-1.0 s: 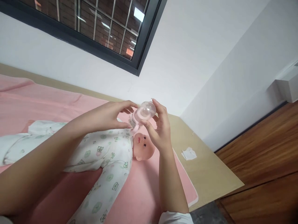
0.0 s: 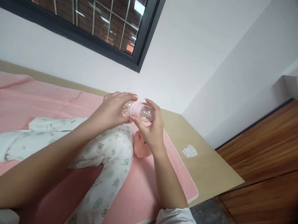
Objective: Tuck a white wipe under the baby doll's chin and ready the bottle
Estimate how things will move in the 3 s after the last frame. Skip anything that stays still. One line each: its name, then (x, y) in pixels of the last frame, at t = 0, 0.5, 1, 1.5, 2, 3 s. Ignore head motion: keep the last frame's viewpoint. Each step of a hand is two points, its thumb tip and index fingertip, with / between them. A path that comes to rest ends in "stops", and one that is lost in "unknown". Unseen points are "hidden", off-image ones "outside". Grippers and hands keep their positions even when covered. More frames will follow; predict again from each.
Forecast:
baby bottle with pink collar: (133, 110) (132, 113) (132, 115) (131, 115) (113, 98) (94, 104)
clear bottle cap: (147, 114) (146, 118) (147, 118) (145, 118) (167, 111) (158, 131)
left hand: (133, 116)/(137, 100) (131, 118)/(138, 103) (129, 119)/(138, 105) (126, 119)/(136, 106) (111, 103)/(112, 94) (99, 106)/(92, 97)
right hand: (132, 117)/(144, 98) (132, 120)/(139, 108) (133, 122)/(140, 110) (133, 122)/(137, 110) (157, 112)/(163, 104) (158, 129)/(164, 127)

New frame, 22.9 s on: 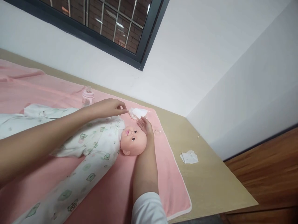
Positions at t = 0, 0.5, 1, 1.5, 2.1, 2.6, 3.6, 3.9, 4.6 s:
white wipe: (139, 113) (146, 116) (133, 111) (119, 112) (117, 98) (122, 128) (123, 136) (123, 137) (123, 134)
left hand: (129, 111)/(125, 112) (118, 106)/(119, 106) (118, 103)/(124, 92) (114, 114)/(111, 114) (113, 94)/(112, 93) (123, 126)/(117, 124) (123, 132)/(118, 131) (121, 131)/(116, 129) (119, 128)/(117, 128)
right hand: (143, 117)/(142, 117) (151, 114)/(152, 112) (137, 102)/(130, 98) (126, 98)/(121, 95) (120, 104)/(121, 87) (139, 115)/(140, 108) (137, 123)/(138, 120) stops

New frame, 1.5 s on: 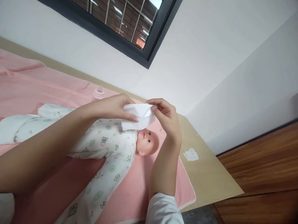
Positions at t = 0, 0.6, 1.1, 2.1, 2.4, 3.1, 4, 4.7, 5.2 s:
white wipe: (138, 116) (137, 103) (138, 131) (138, 138) (138, 139) (137, 136) (139, 133) (139, 132) (141, 133)
left hand: (139, 121)/(133, 120) (142, 103)/(137, 100) (142, 130)/(136, 128) (141, 135)/(136, 135) (138, 134)/(134, 133) (136, 131)/(135, 131) (135, 128)/(134, 132) (135, 127)/(138, 132) (136, 131)/(142, 136)
right hand: (152, 106)/(146, 103) (145, 111)/(145, 94) (151, 117)/(152, 110) (145, 124)/(146, 121) (146, 124)/(146, 120) stops

